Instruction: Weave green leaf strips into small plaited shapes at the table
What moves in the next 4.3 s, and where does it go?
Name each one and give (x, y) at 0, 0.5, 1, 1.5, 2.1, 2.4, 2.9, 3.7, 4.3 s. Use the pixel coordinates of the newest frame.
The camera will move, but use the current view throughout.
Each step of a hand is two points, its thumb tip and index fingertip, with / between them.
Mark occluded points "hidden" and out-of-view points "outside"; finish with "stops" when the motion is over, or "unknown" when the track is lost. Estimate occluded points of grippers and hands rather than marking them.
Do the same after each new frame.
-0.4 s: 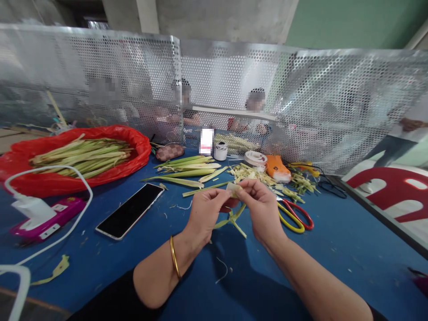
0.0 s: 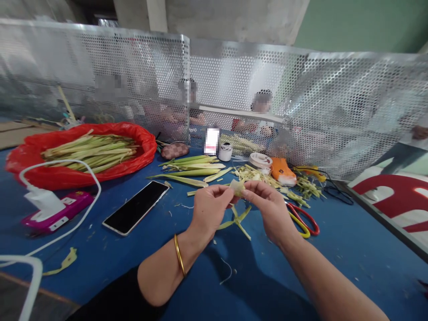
small folded green leaf piece: (237, 188) (242, 186) (236, 189) (237, 191) (239, 189) (236, 187) (227, 184) (228, 182) (234, 187)
scissors with red and yellow handles: (294, 213) (294, 213) (294, 213) (294, 213) (294, 213) (294, 213) (284, 209) (284, 216) (271, 222)
left hand: (235, 189)/(239, 194) (236, 182)/(241, 190) (241, 191)/(238, 195) (239, 188)/(236, 195) (241, 190)/(238, 192) (237, 188)/(235, 190) (227, 183)/(228, 187) (228, 181)/(227, 185) (235, 188)/(237, 191)
right hand: (242, 190)/(243, 190) (243, 190)/(244, 196) (243, 195)/(241, 204) (241, 194)/(240, 204) (242, 192)/(242, 202) (238, 193)/(237, 197) (296, 218)/(291, 213) (277, 227)/(269, 201) (262, 232)/(257, 209)

